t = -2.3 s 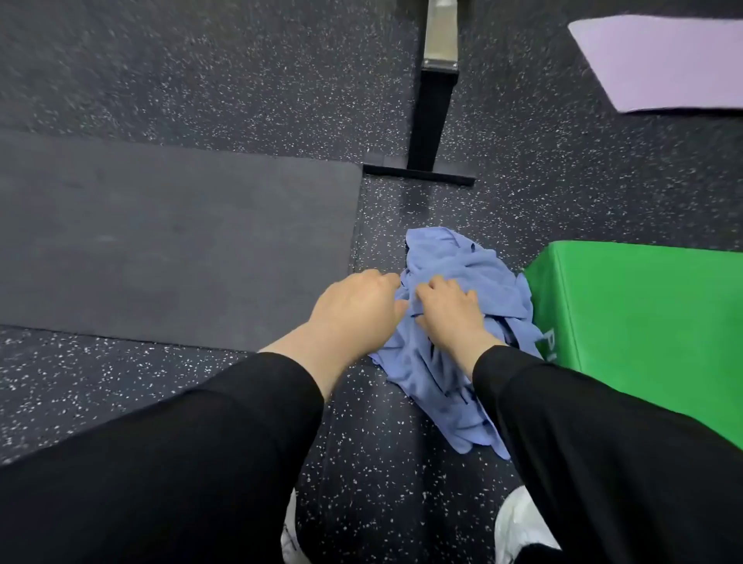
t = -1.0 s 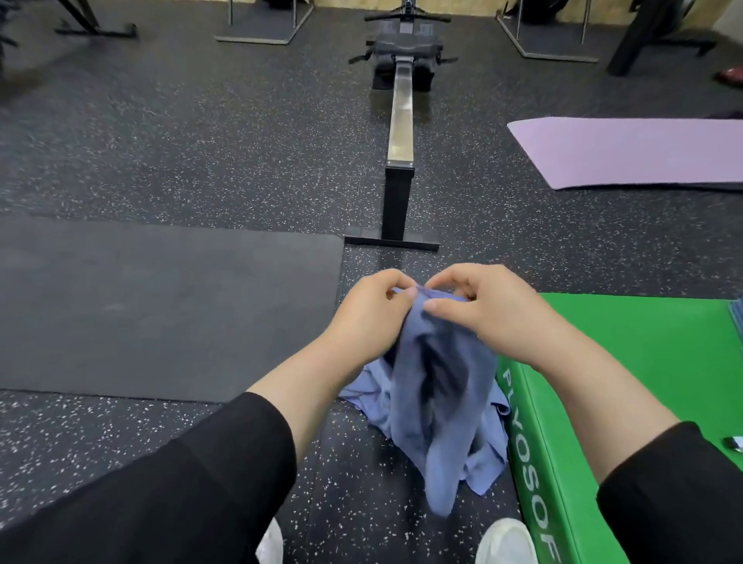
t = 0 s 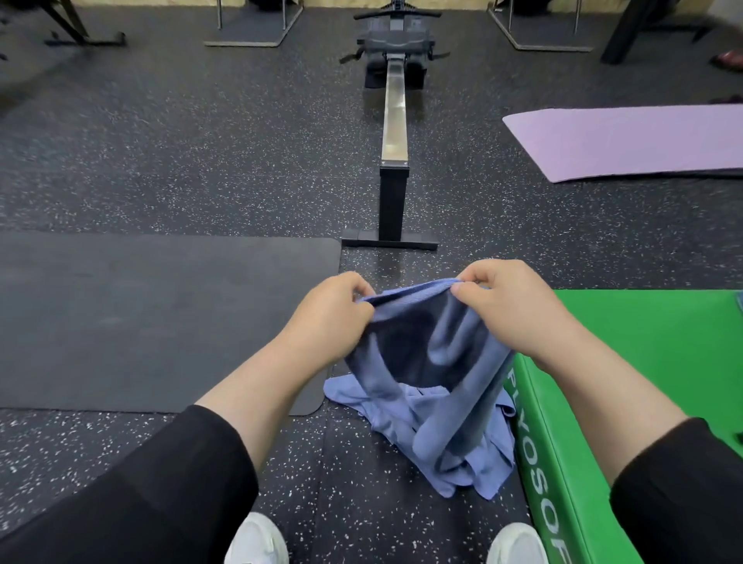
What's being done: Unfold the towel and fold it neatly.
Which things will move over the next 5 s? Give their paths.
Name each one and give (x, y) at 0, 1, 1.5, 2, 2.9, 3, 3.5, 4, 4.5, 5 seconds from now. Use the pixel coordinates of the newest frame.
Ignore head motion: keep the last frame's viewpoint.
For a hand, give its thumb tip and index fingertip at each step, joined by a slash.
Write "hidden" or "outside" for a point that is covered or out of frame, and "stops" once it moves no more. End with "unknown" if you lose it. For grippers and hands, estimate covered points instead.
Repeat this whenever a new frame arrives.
blue towel: (430, 355) (418, 351) (429, 363) (424, 355) (410, 351) (410, 339) (410, 346) (413, 356) (422, 339) (412, 376)
left hand: (358, 307)/(374, 304) (379, 269)/(373, 286) (416, 295)/(407, 308) (415, 307)/(413, 305) (356, 272)/(353, 280) (367, 271)/(365, 265) (404, 291)/(415, 247) (419, 291)/(426, 250) (405, 301)/(426, 257) (414, 349)/(382, 344)
right hand: (457, 286)/(460, 301) (425, 306)/(445, 314) (426, 302)/(430, 303) (424, 309)/(429, 310) (440, 300)/(490, 314) (442, 287)/(480, 310) (438, 298)/(419, 312) (430, 300)/(405, 306) (453, 297)/(431, 299) (492, 297)/(470, 306)

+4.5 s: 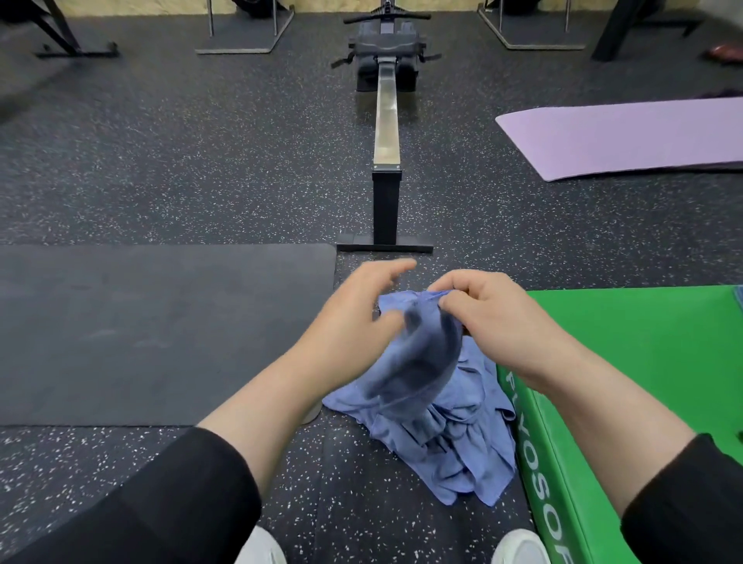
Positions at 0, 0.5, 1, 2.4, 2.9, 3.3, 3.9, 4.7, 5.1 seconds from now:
blue towel: (412, 349) (403, 388) (394, 365) (384, 379) (363, 448) (413, 402) (410, 351) (400, 368) (397, 356)
left hand: (395, 310)/(415, 265) (405, 359)/(373, 355) (326, 347)/(286, 353) (377, 299)/(366, 319) (414, 330)/(383, 327) (379, 403)/(359, 395) (281, 296)/(279, 312) (405, 327)/(419, 311) (402, 312)/(404, 320)
right hand: (443, 305)/(421, 308) (483, 304)/(461, 314) (511, 302)/(487, 312) (463, 338)/(458, 292) (377, 358)/(392, 358) (462, 309)/(463, 310) (523, 294)/(495, 291) (420, 332)/(400, 343) (403, 315)/(384, 327)

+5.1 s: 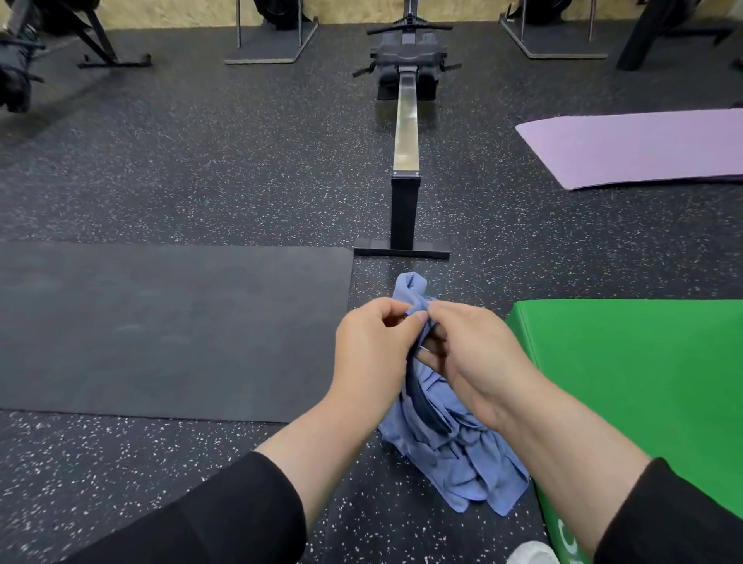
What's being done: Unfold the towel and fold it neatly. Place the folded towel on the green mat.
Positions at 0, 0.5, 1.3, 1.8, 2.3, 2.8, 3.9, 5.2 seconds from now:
blue towel: (416, 355) (436, 354) (417, 353) (420, 334) (413, 358) (424, 355) (556, 350) (615, 385)
left hand: (422, 312)/(424, 320) (422, 342)/(426, 279) (389, 308)/(400, 308) (393, 302)/(409, 269) (445, 333)/(423, 332) (430, 391)/(419, 370) (485, 362)/(475, 366) (577, 409)/(568, 408)
right hand: (423, 315)/(403, 327) (453, 313)/(430, 318) (436, 314)/(420, 315) (416, 312)/(410, 304) (445, 298)/(433, 285) (477, 272)/(467, 269) (674, 331)/(672, 336) (639, 399)/(634, 393)

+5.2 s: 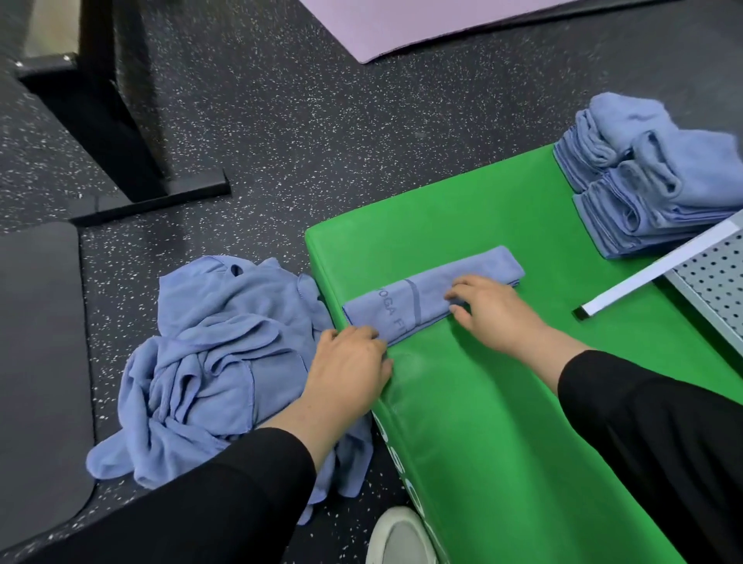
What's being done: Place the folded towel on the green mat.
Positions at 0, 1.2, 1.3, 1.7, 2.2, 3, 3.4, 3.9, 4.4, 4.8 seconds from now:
blue towel: (430, 297) (381, 347) stops
blue towel: (215, 366) (115, 402) (76, 417) outside outside outside outside outside outside outside
left hand: (387, 354)/(381, 352) outside outside unknown
right hand: (453, 306)/(449, 300) (60, 305)/(40, 312) outside unknown

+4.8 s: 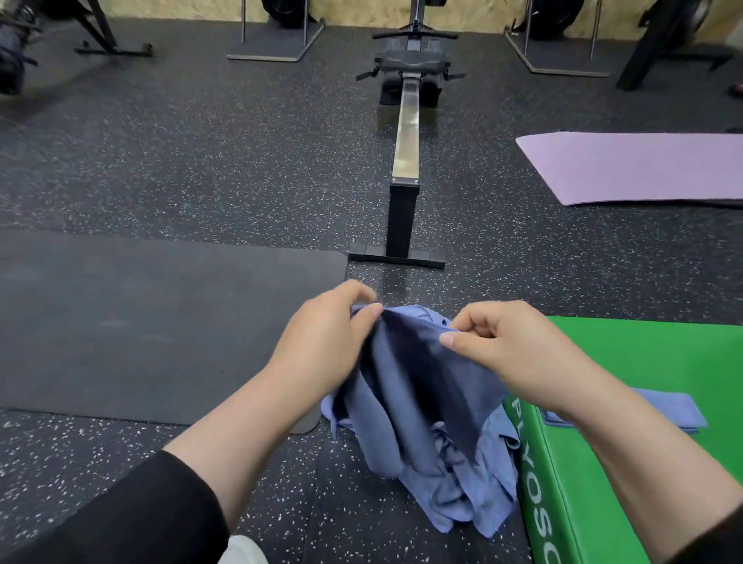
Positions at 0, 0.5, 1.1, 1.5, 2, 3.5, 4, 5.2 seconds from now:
blue towel: (416, 386) (403, 384) (412, 378) (407, 388) (412, 375) (395, 393) (396, 392) (351, 440)
left hand: (379, 301)/(380, 297) (388, 324)/(394, 303) (413, 324)/(408, 310) (421, 316)/(408, 341) (403, 347)/(447, 325) (331, 350)/(293, 369) (297, 324)/(278, 339) (420, 332)/(399, 328)
right hand: (439, 338)/(453, 352) (448, 314)/(460, 339) (440, 335)/(408, 321) (426, 324)/(406, 324) (440, 336)/(417, 320) (503, 318)/(497, 329) (523, 329)/(517, 344) (384, 378)/(389, 363)

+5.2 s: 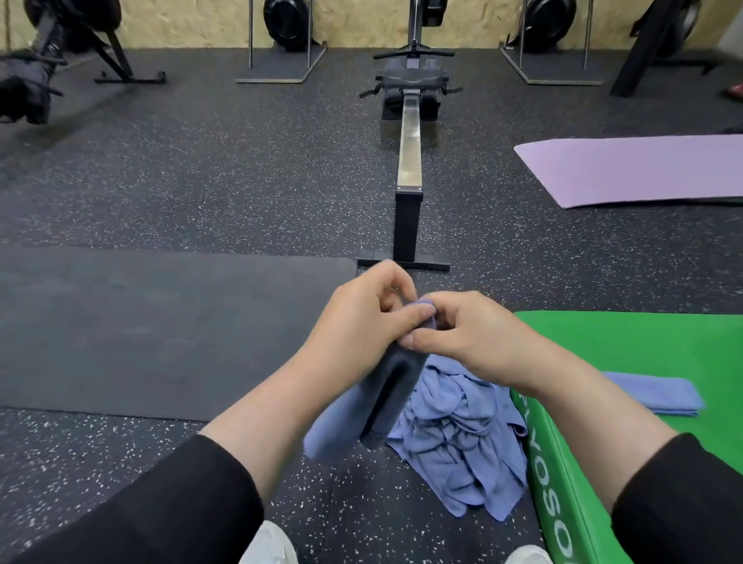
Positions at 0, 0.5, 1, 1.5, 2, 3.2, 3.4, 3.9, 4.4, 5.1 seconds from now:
blue towel: (374, 395) (428, 380) (423, 340) (415, 345) (408, 360) (428, 344) (414, 342) (411, 303) (414, 311) (407, 348)
left hand: (428, 306)/(411, 303) (405, 351)/(379, 356) (319, 321)/(307, 340) (327, 283)/(333, 298) (397, 299)/(402, 309) (412, 331)/(381, 324) (403, 305)/(367, 301) (388, 271)/(390, 273) (386, 273)/(390, 269) (386, 304)/(383, 302)
right hand: (400, 341)/(403, 335) (446, 302)/(444, 318) (515, 265)/(508, 283) (498, 282)/(485, 295) (427, 307)/(414, 310) (461, 308)/(437, 305) (461, 298)/(444, 300) (453, 270)/(451, 278) (456, 273)/(451, 276) (421, 315)/(416, 320)

